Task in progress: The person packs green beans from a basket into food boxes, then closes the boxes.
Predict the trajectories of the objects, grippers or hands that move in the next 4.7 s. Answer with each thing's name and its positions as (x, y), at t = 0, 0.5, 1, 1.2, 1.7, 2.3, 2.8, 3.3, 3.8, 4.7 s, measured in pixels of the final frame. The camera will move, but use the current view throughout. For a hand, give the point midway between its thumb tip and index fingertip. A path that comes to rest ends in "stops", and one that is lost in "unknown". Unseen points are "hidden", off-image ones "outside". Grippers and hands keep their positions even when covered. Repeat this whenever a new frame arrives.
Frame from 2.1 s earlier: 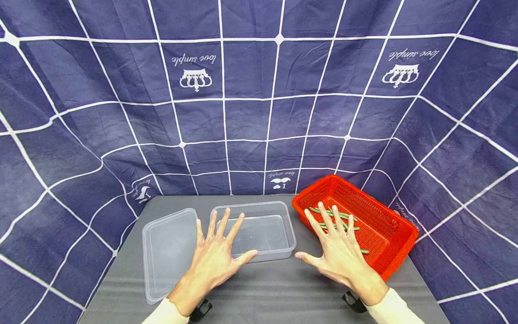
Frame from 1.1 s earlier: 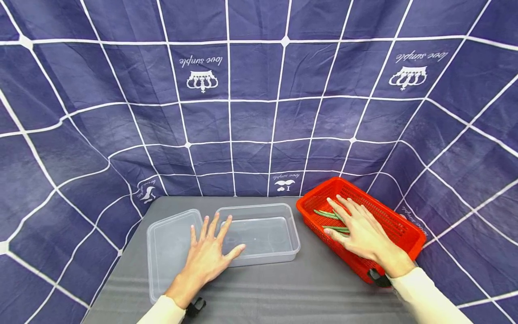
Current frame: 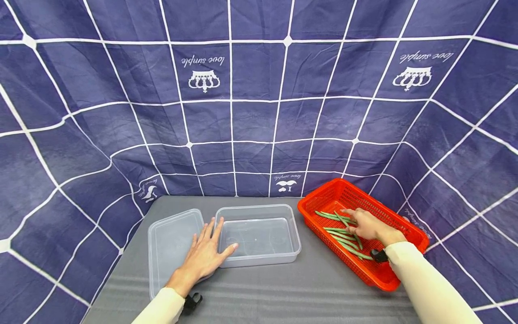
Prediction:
green bean: (349, 229) (349, 227) (348, 223) (347, 220) (342, 210) (309, 201) (279, 204) (265, 211) (256, 213) (257, 223)
right hand: (342, 223) (344, 225) (343, 221) (343, 218) (338, 209) (306, 202) (278, 206) (261, 213) (253, 217) (267, 209)

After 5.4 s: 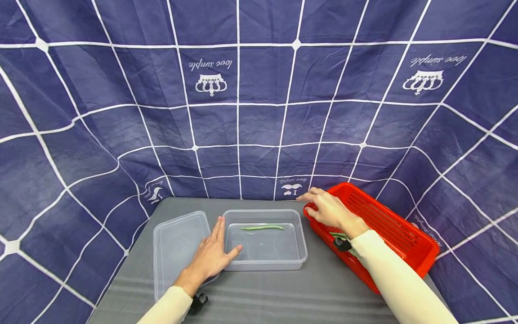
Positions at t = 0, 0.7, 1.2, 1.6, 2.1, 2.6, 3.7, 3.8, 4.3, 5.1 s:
green bean: (350, 223) (350, 223) (350, 223) (348, 222) (348, 225) (346, 220) (342, 208) (340, 207) (323, 205) (289, 211)
right hand: (301, 207) (329, 211) (340, 219) (342, 225) (347, 230) (347, 224) (339, 211) (337, 210) (320, 208) (285, 215)

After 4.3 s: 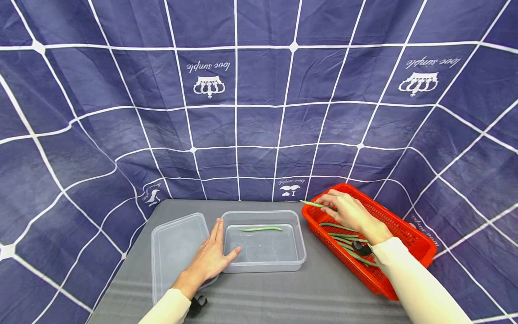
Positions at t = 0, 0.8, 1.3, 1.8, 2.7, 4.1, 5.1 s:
green bean: (321, 206) (288, 213) (272, 217) (263, 222) (258, 229) stops
right hand: (319, 209) (284, 216) (268, 221) (259, 226) (253, 229) (283, 220) (334, 237)

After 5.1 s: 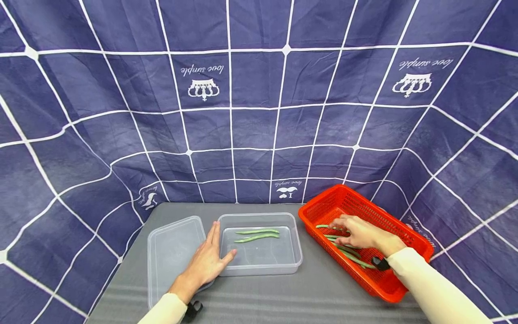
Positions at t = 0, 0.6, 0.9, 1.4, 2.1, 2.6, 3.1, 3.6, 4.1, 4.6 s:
green bean: hidden hidden hidden (357, 234) (354, 225) (347, 219) (340, 212) (327, 211) (314, 213) (296, 214)
right hand: (330, 239) (339, 248) (342, 243) (345, 232) (341, 224) (336, 216) (332, 211) (321, 212) (309, 214) (291, 218)

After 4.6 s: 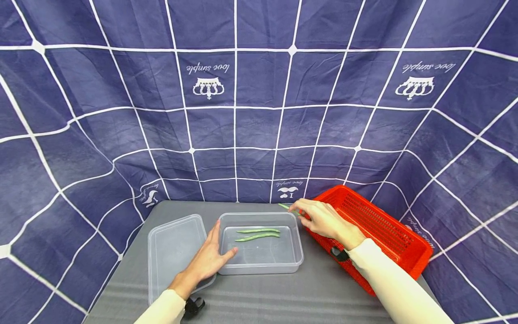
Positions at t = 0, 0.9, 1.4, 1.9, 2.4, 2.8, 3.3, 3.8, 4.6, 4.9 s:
green bean: (298, 213) (268, 225) (261, 234) (258, 238) (260, 244) stops
right hand: (293, 217) (261, 228) (251, 238) (248, 241) (249, 240) (253, 235) (263, 228) (277, 221) (311, 214) (322, 216)

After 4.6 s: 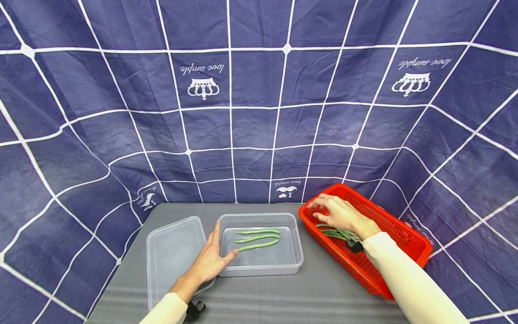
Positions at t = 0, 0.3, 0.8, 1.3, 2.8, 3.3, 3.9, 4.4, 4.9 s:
green bean: (342, 233) (342, 233) (342, 233) (342, 231) (341, 232) (340, 228) (335, 220) (329, 217) (318, 216)
right hand: (310, 214) (321, 215) (330, 223) (335, 227) (330, 231) (332, 227) (327, 218) (322, 217) (311, 217)

